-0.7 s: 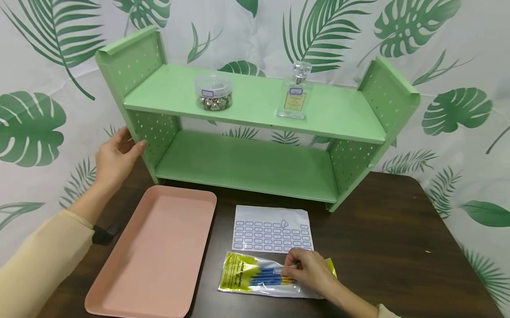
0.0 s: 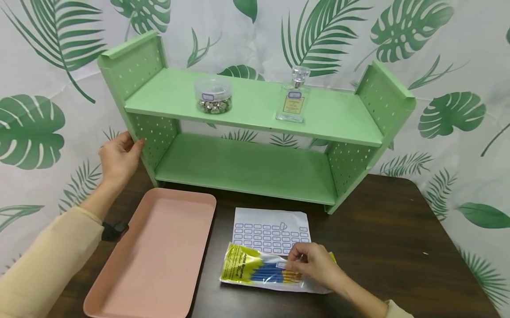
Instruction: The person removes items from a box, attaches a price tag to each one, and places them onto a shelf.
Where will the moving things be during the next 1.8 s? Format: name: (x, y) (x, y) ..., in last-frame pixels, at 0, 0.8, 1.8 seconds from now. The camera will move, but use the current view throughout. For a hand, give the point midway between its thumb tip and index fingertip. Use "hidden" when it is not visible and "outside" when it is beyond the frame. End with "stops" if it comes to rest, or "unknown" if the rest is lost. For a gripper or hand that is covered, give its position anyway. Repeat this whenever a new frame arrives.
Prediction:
yellow and clear packet of blue paintbrushes: (277, 269) (271, 180) (271, 178)
right hand: (290, 263) (281, 179) (279, 170)

